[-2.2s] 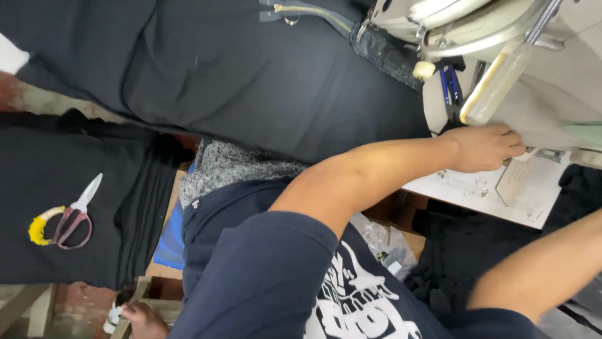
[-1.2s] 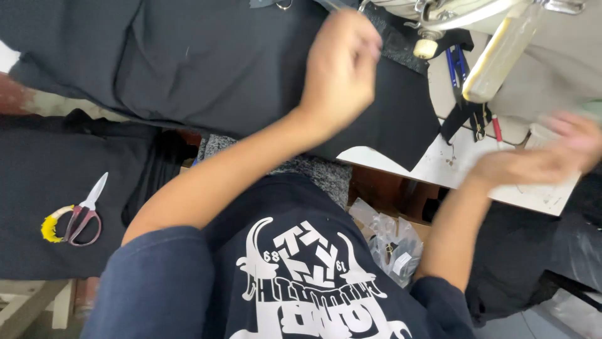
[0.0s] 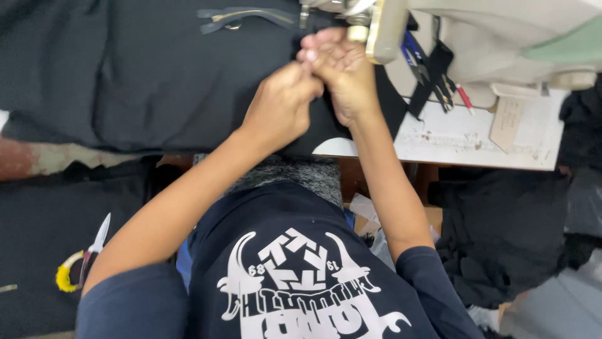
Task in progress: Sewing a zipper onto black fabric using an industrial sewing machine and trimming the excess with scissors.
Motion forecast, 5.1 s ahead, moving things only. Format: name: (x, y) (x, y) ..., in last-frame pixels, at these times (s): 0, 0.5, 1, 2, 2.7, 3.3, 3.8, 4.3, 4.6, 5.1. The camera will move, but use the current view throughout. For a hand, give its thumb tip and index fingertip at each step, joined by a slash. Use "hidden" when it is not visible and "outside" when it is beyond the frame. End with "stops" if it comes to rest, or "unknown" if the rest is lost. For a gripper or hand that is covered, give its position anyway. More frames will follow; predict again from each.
blue thread snips: (415, 58) (415, 58) (380, 69) (302, 95) (268, 100) stops
black sewing thread: hidden (320, 72) (324, 91) (331, 126) hidden hidden hidden (315, 42) stops
left hand: (305, 89)/(318, 92) (341, 124)/(350, 125) (408, 51)/(431, 48) (300, 98)/(278, 100) (305, 54)/(298, 71) (278, 21)/(275, 23) (285, 19)/(284, 27) stops
right hand: (307, 56)/(317, 40) (312, 106)/(319, 95) (314, 105)/(325, 109) (303, 102)/(315, 71) (316, 85)/(322, 86) (342, 14)/outside (304, 9)/(309, 10) (311, 21)/(317, 17) (303, 16)/(310, 14) (307, 17)/(316, 9)

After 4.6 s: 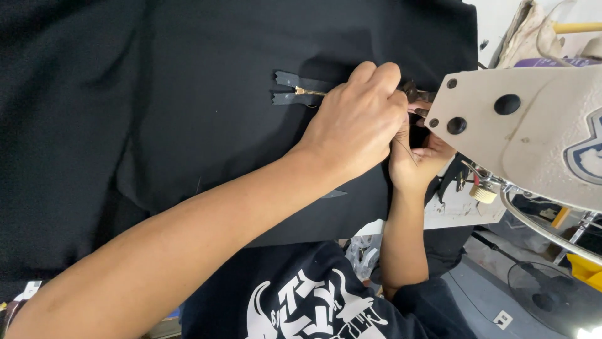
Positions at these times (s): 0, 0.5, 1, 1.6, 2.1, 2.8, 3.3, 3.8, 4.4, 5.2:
black sewing thread: (404, 144) (405, 142) (407, 136) (405, 136) (408, 145) (409, 142) (410, 140) (411, 131) stops
left hand: (373, 108)/(379, 119) (374, 107)/(379, 120) (373, 107)/(377, 122) (375, 108)/(377, 121) (383, 105)/(375, 118) (383, 103)/(372, 120) (380, 104)/(374, 120) (385, 104)/(380, 117) (384, 100)/(380, 117) (385, 99)/(381, 119)
right hand: (402, 111)/(406, 107) (403, 111)/(414, 102) (406, 110)/(431, 93) (404, 112)/(399, 135) (400, 115)/(402, 108) (404, 111)/(403, 105) (403, 117)/(405, 109) (410, 110)/(433, 91) stops

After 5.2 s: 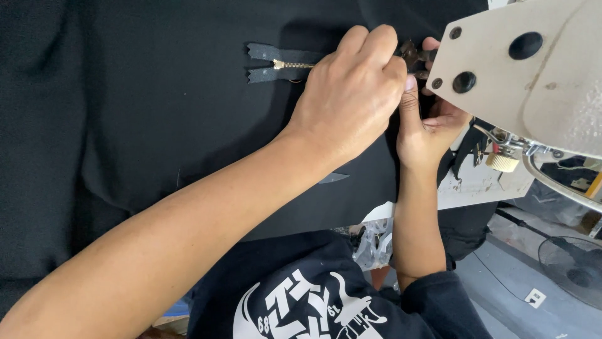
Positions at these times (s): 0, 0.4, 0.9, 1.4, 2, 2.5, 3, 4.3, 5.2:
black sewing thread: (409, 101) (405, 94) (403, 107) (411, 103) (409, 97) (404, 77) (404, 77) (402, 74) (404, 72)
left hand: (378, 66)/(374, 89) (386, 75)/(372, 81) (368, 75)/(372, 74) (363, 72)/(365, 84) (360, 71)/(364, 86) (375, 69)/(367, 83) (384, 69)/(370, 80) (373, 69)/(366, 85) (385, 72)/(376, 77)
right hand: (407, 76)/(430, 55) (401, 80)/(412, 114) (397, 83)/(399, 75) (406, 78)/(405, 76) (407, 77)/(402, 71) (408, 77)/(402, 74) (411, 76)/(402, 76) (410, 78)/(411, 68) (420, 76)/(410, 81)

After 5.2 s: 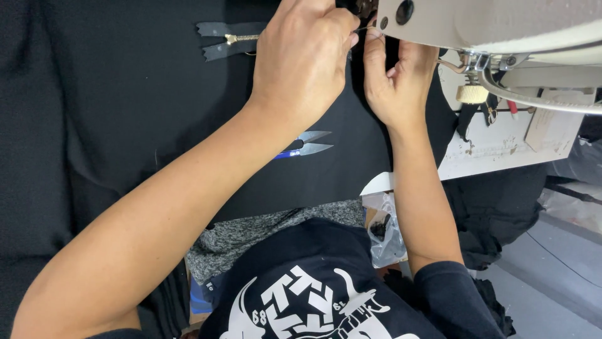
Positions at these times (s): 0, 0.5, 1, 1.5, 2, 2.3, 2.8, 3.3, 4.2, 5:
blue thread snips: (301, 146) (301, 146) (309, 143) (349, 134) (310, 141) stops
black sewing thread: (363, 29) (370, 66) (378, 102) (378, 100) hidden hidden hidden hidden hidden hidden
left hand: (346, 34)/(337, 41) (344, 92)/(325, 110) (308, 154)/(303, 145) (352, 149)/(330, 148) (376, 110)/(385, 103) (392, 89)/(376, 103) (338, 29)/(337, 42) (325, 47)/(334, 47) (341, 40)/(330, 54) (325, 32)/(323, 51)
right hand: (378, 30)/(372, 37) (423, 74)/(429, 64) (361, 147)/(371, 114) (359, 151)/(378, 116) (359, 150)/(380, 117) (360, 146)/(380, 115) (494, 45)/(514, 54) (389, 35)/(433, 24) (353, 37)/(360, 37) (376, 33)/(382, 21)

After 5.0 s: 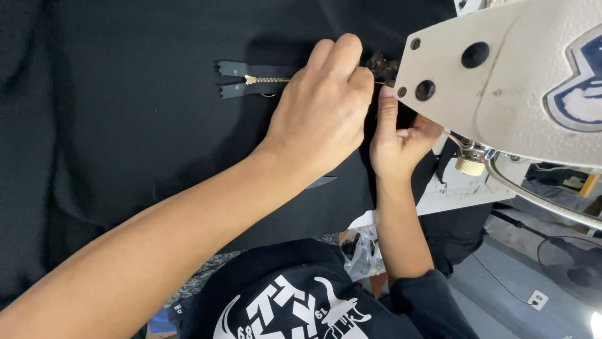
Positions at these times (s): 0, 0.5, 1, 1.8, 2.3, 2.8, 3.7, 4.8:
left hand: (345, 81)/(342, 100) (341, 83)/(344, 99) (346, 79)/(346, 99) (349, 79)/(346, 99) (341, 80)/(346, 98) (350, 81)/(348, 97) (359, 76)/(348, 99) (344, 82)/(348, 94)
right hand: (390, 88)/(396, 78) (387, 84)/(399, 77) (385, 84)/(385, 110) (382, 83)/(390, 94) (385, 83)/(382, 97) (379, 85)/(384, 75) (380, 84)/(389, 72) (379, 81)/(378, 72)

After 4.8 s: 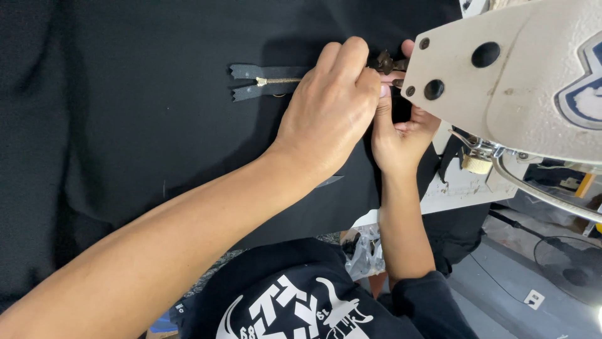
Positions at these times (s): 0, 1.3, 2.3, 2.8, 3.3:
left hand: (348, 83)/(353, 95) (412, 82)/(399, 62) (380, 102)/(379, 91) (383, 101)/(385, 89) (379, 109)/(377, 88)
right hand: (384, 83)/(383, 74) (466, 124)/(440, 136) unknown

